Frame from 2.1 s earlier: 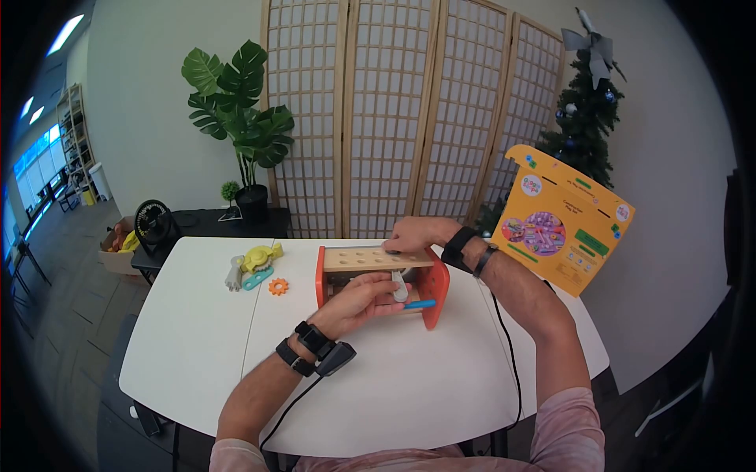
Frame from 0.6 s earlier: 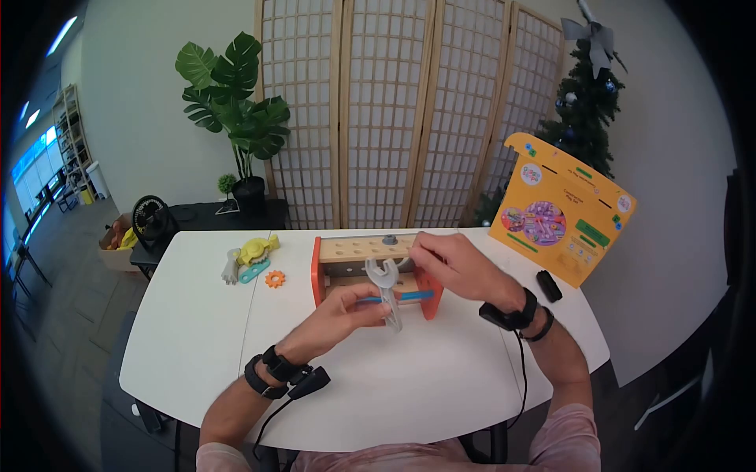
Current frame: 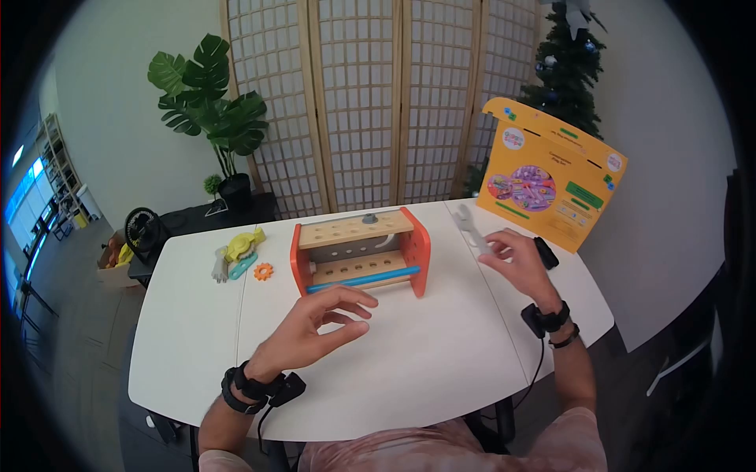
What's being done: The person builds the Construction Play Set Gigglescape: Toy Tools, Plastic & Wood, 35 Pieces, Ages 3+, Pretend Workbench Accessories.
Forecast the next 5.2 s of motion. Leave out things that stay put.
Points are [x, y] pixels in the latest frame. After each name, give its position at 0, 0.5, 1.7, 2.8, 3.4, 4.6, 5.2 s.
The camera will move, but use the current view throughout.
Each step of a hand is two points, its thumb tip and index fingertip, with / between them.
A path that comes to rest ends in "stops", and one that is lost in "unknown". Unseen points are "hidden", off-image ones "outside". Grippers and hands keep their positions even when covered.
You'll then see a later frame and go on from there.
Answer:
gray toy wrench: [474, 232] [516, 268] stops
orange toy gear: [263, 271] [263, 271] [263, 271] [263, 271] [265, 271] [306, 283] [349, 285]
white toy bolt: [492, 235] [492, 235] [492, 235] [492, 235] [495, 236] [429, 298] [363, 314]
left hand: [365, 327]/[373, 310] [265, 302]/[263, 297] [294, 239]/[311, 256] [316, 306]/[302, 283] [271, 284]/[262, 259] [302, 285]/[301, 269] [337, 292]/[340, 277]
right hand: [481, 259]/[485, 242] [522, 287]/[531, 280] [407, 222]/[397, 231] [419, 280]/[415, 252] [493, 235]/[500, 227] [427, 311]/[425, 301] [370, 334]/[369, 314]

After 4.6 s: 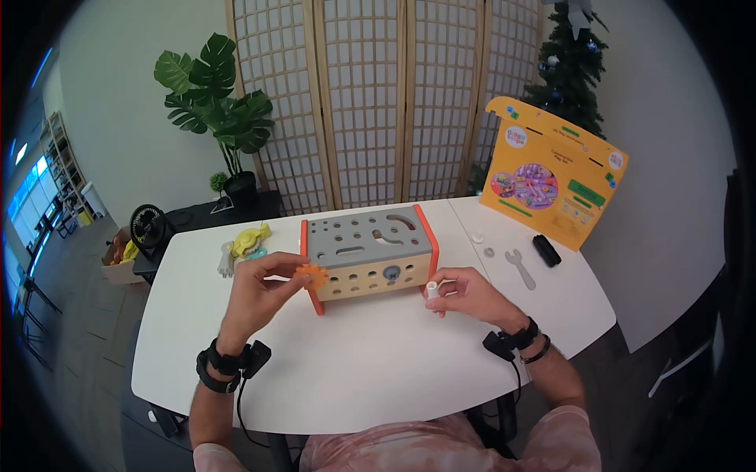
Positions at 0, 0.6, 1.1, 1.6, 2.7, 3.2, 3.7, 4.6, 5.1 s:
orange toy gear: [312, 276] [354, 279] [355, 280] [354, 278] [354, 274] [352, 268] stops
white toy bolt: [432, 291] [368, 307] [357, 293] [356, 286] [355, 279] stops
white toy bolt: [477, 237] [477, 237] [477, 237] [477, 237] [477, 237] [477, 237] [477, 237] [477, 237] [458, 228]
left hand: [308, 277]/[307, 262] [342, 285]/[346, 270] [342, 284]/[342, 273] [352, 310]/[345, 256] [352, 290]/[343, 250] [343, 293]/[343, 247] [343, 294]/[345, 247] [339, 284]/[339, 244] [338, 284]/[340, 246]
right hand: [430, 304]/[429, 295] [374, 327]/[373, 307] [356, 307]/[362, 295] [355, 300]/[364, 257] [352, 286]/[358, 247] [364, 297]/[363, 269] [433, 287]/[442, 288] [498, 255]/[488, 237] [485, 239]/[482, 240]

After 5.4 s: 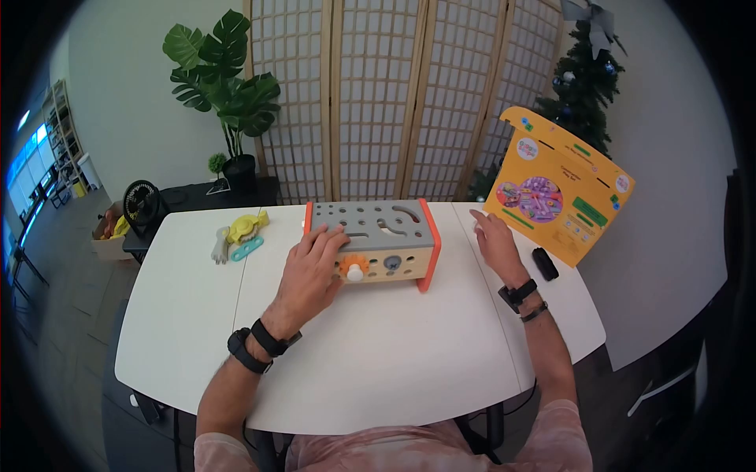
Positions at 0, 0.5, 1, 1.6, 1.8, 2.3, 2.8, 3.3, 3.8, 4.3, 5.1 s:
white toy bolt: [450, 225] [428, 212] [422, 223] stops
right hand: [480, 228]/[476, 218] [426, 220]/[427, 207] [423, 230]/[427, 220] [427, 230]/[426, 222] [427, 228]/[427, 223] [424, 226]/[425, 223] [428, 226]/[425, 221] [422, 226]/[426, 225] [420, 231]/[428, 223] [419, 237]/[425, 219] [425, 236]/[425, 223]

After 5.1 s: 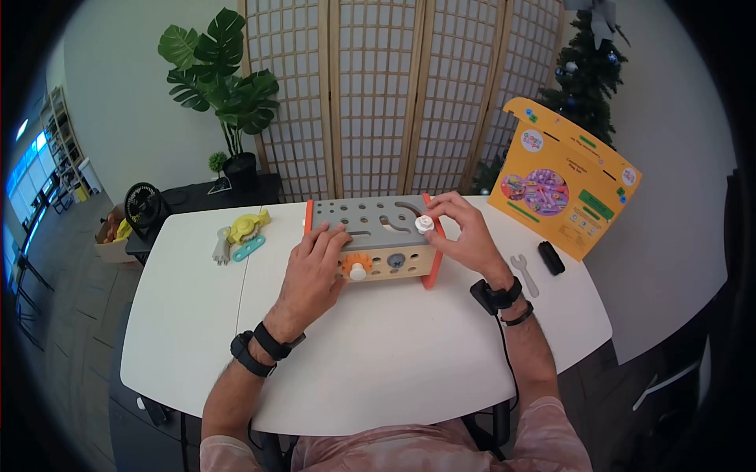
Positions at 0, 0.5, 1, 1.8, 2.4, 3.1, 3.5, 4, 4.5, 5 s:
yellow and gray toy circular saw: [242, 229] [242, 229] [242, 229] [242, 229] [242, 229] [242, 229] [242, 229] [242, 229] [244, 227] [256, 176]
right hand: [428, 234]/[428, 219] [430, 230]/[430, 215] [426, 233]/[427, 218] [418, 232]/[440, 227] [419, 231]/[441, 227] [410, 250]/[427, 199] [406, 262]/[424, 199] [409, 258]/[426, 199] unknown

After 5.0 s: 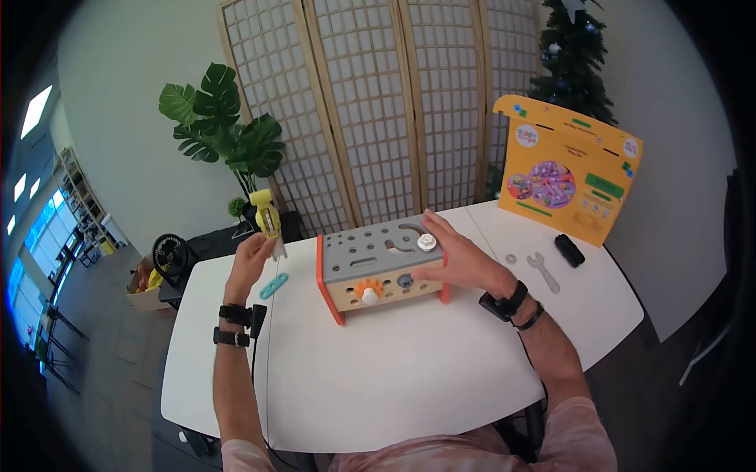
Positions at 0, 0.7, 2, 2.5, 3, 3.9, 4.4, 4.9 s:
yellow and gray toy circular saw: [267, 219] [317, 220] [320, 226] [327, 226] [332, 225] stops
left hand: [272, 242]/[275, 244] [317, 237]/[325, 221] [319, 243]/[326, 230] [323, 243]/[324, 231] [324, 243]/[318, 238] [324, 241]/[317, 239] [265, 293]/[255, 275] [266, 298]/[263, 294]
right hand: [417, 278]/[427, 221] [416, 277]/[427, 222] [416, 256]/[426, 220] [421, 199]/[401, 201] [412, 193]/[393, 197] [411, 192]/[393, 195] [451, 193]/[440, 197] [445, 209]/[437, 221]

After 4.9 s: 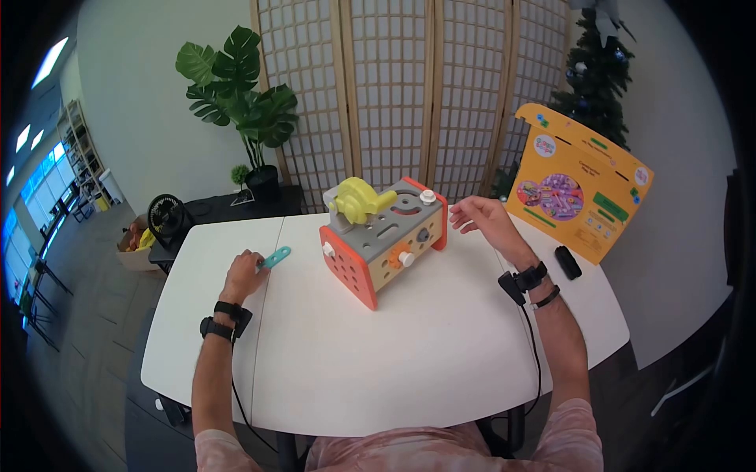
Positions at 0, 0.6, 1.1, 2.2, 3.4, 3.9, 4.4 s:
teal three-hole toy strip: [275, 257] [297, 234] [364, 245] stops
left hand: [264, 269]/[261, 265] [277, 253]/[278, 240] [339, 255]/[345, 239] [355, 267]/[350, 238] [351, 270]/[340, 224] [288, 331]/[272, 330] [308, 355]/[286, 350]
right hand: [463, 202]/[452, 213] [431, 231]/[427, 236] [387, 258]/[382, 241] [390, 254]/[387, 241] [424, 241]/[422, 217] [481, 288]/[489, 266] [398, 319]/[397, 287]

